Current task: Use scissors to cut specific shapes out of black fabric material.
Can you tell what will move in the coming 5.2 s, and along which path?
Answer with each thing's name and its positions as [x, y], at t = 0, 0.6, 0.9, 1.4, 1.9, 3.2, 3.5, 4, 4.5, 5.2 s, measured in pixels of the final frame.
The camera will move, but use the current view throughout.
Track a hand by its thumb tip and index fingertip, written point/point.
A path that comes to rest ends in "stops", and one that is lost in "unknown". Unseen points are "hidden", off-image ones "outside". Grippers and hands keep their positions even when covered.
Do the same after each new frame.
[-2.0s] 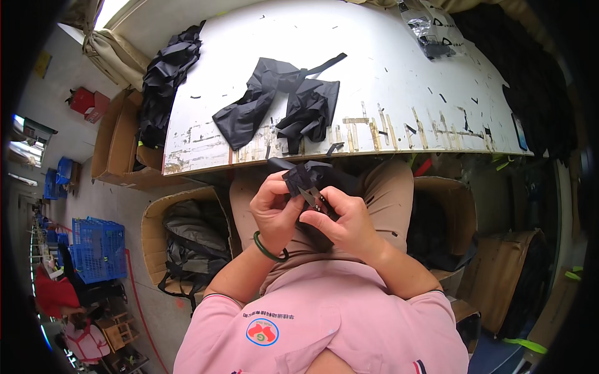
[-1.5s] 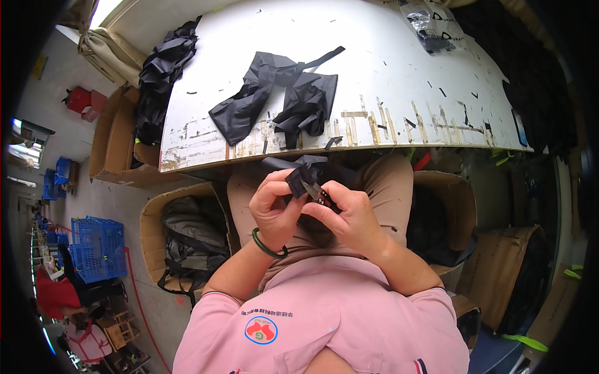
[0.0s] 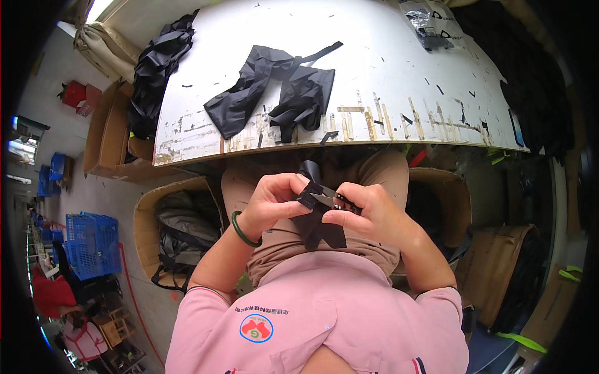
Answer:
small thread snips: [335, 199] [339, 204] [339, 219] [335, 225] [340, 226] [344, 224] [344, 224] [336, 226] [336, 226] [340, 209]
black fabric piece: [316, 211] [316, 223] [308, 234] [307, 240] [306, 240] [306, 240] [305, 241] [306, 241] [306, 243] [318, 210]
left hand: [306, 211]/[303, 204] [308, 225]/[310, 216] [300, 231]/[305, 224] [302, 238]/[310, 234] [302, 237]/[307, 233] [306, 234]/[312, 230] [307, 235]/[313, 231] [308, 236]/[315, 232] [309, 241]/[317, 237] [320, 208]/[322, 202]
right hand: [326, 220]/[344, 208] [330, 221]/[349, 215] [338, 237]/[352, 222] [333, 244]/[346, 226] [340, 246]/[350, 227] [341, 243]/[354, 226] [342, 243]/[354, 226] [337, 246]/[348, 228] [335, 243]/[348, 227] [331, 228]/[350, 214]

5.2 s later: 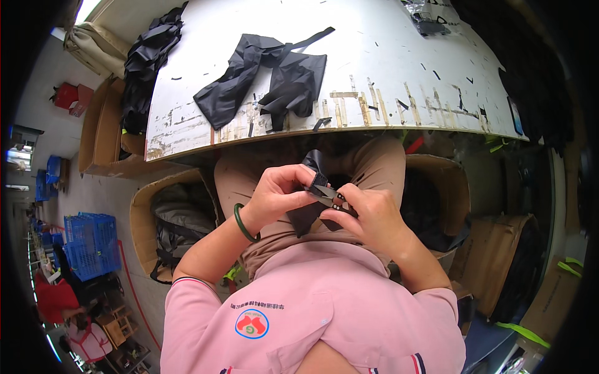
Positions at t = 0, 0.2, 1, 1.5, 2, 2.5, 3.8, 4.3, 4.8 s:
small thread snips: [333, 198] [334, 199] [348, 187] [460, 178] [460, 201] hidden [327, 151] [369, 144] [346, 167]
black fabric piece: [311, 200] [310, 200] [315, 201] [367, 179] hidden hidden hidden hidden hidden
black fabric piece: [233, 81] [233, 81] [233, 81] [233, 81] [225, 58] [349, 149] [240, 158] [283, 148] [294, 192]
left hand: [313, 197]/[314, 191] [313, 199]/[314, 193] [314, 203]/[313, 197] [255, 109]/[244, 97] [199, 65]/[197, 68] [334, 239]/[335, 242] [167, 187]/[176, 197] [194, 174]/[199, 173] [293, 175]/[285, 166]
right hand: [324, 218]/[344, 203] [323, 220]/[342, 205] [332, 200]/[346, 191] [447, 184]/[452, 189] [454, 198]/[449, 201] [368, 109]/[344, 106] [298, 163]/[297, 134] [337, 151]/[342, 145] [320, 166]/[318, 157]

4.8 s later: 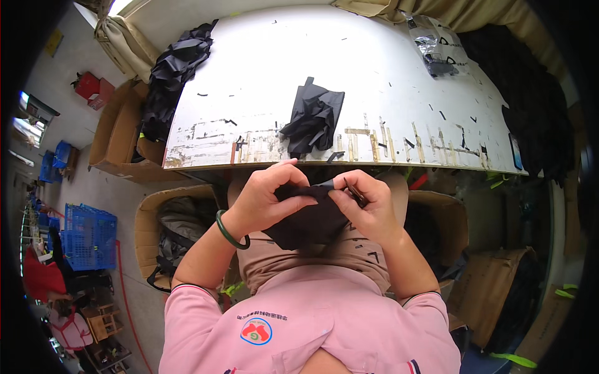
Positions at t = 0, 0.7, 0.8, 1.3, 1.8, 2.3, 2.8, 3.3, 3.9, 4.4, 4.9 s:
small thread snips: [357, 195] [348, 208] [326, 217] [348, 188] [352, 188] [348, 189] [365, 176] [319, 203] [322, 203] [329, 206] [339, 211]
black fabric piece: [307, 215] [312, 217] [313, 231] [323, 226] [322, 226] [323, 231] [323, 217] [297, 183] [311, 187] [314, 190] [316, 209]
left hand: [310, 199]/[304, 190] [287, 198]/[295, 193] [313, 206]/[321, 201] [321, 213]/[321, 197] [314, 212]/[313, 208] [315, 221]/[309, 216] [329, 207]/[324, 203] [299, 195]/[293, 189] [309, 202]/[307, 200] [312, 205]/[308, 204] [309, 219]/[307, 212]
right hand: [335, 193]/[334, 185] [332, 216]/[330, 215] [313, 226]/[309, 223] [329, 196]/[334, 192] [330, 202]/[328, 192] [327, 206]/[332, 190] [347, 182]/[349, 176] [311, 219]/[322, 227] [308, 219]/[326, 214] [312, 217]/[325, 214] [327, 223]/[340, 226]

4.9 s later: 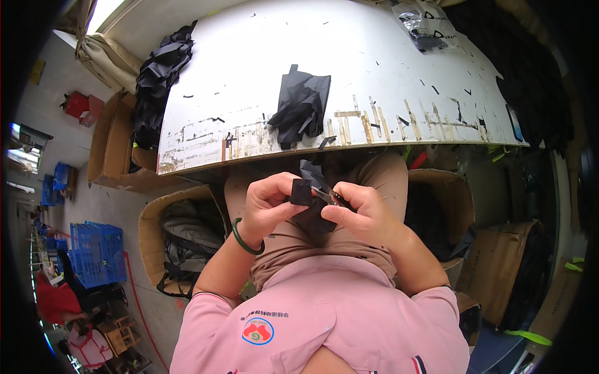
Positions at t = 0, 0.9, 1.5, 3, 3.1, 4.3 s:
small thread snips: [333, 198] [337, 213] [335, 230] [336, 209] [336, 210] [481, 227]
black fabric piece: [309, 198] [317, 222] [304, 246] [317, 205] [317, 205] [398, 225]
left hand: [303, 209]/[299, 202] [310, 230]/[312, 222] [296, 238]/[304, 236] [315, 211]/[318, 205] [315, 211]/[318, 206] [287, 111]/[277, 101]
right hand: [321, 213]/[337, 213] [331, 228]/[343, 219] [332, 248]/[348, 231] [324, 230]/[344, 214] [325, 231]/[344, 216] [472, 226]/[474, 230]

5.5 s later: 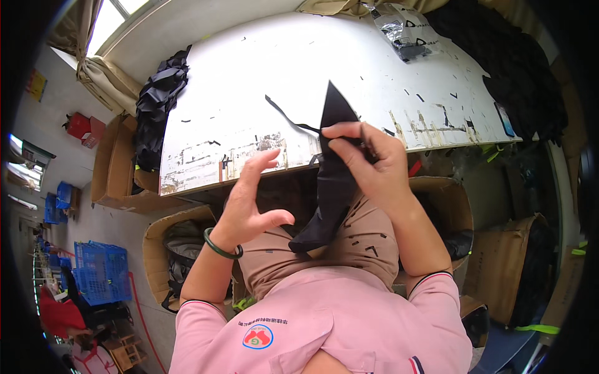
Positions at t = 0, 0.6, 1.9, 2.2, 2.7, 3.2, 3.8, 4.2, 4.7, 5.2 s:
small thread snips: [365, 150] [332, 184] [333, 200] [353, 196] [344, 187] [337, 180] [328, 184] [326, 186] [323, 215] [320, 208]
black fabric piece: [332, 173] [285, 189] [297, 222] [294, 216] [308, 213] [312, 216] [314, 216] [315, 219] [307, 196] [312, 199]
left hand: [300, 213]/[285, 171] [286, 195]/[286, 175] [302, 210]/[299, 199] [282, 209]/[286, 200] [305, 198]/[305, 182] [310, 214]/[312, 205] [306, 214]/[303, 208] [309, 217]/[306, 214] [299, 202]/[295, 198] [306, 210]/[305, 205]
right hand: [333, 148]/[328, 137] [307, 196]/[317, 178] [326, 199]/[324, 187] [328, 212]/[326, 203] [323, 196]/[325, 188] [319, 198]/[319, 193] [318, 195]/[315, 197] [316, 198]/[314, 200] [314, 226]/[326, 231] [307, 223]/[323, 216]

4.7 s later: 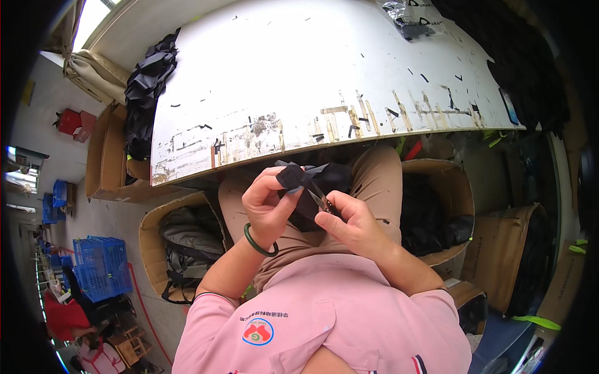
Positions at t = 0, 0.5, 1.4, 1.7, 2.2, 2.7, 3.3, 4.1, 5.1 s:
small thread snips: [325, 204] [321, 197] [331, 199] [334, 203] [333, 210] [337, 211] [334, 228] [331, 232] [337, 206]
black fabric piece: [307, 185] [312, 187] [312, 200] [314, 213] [316, 221] [314, 225] [304, 247] [304, 253] [318, 214]
left hand: [298, 190]/[294, 186] [305, 198]/[304, 194] [308, 207]/[309, 204] [307, 215]/[305, 210] [309, 224]/[305, 219] [308, 228]/[310, 223] [298, 242]/[304, 238] [301, 249]/[310, 246] [317, 210]/[320, 205]
right hand: [315, 217]/[328, 221] [307, 214]/[324, 204] [317, 212]/[327, 208] [328, 221]/[344, 212] [329, 227]/[346, 213] [335, 227]/[350, 216] [336, 248]/[348, 227] [332, 249]/[342, 228] [331, 225]/[347, 213]

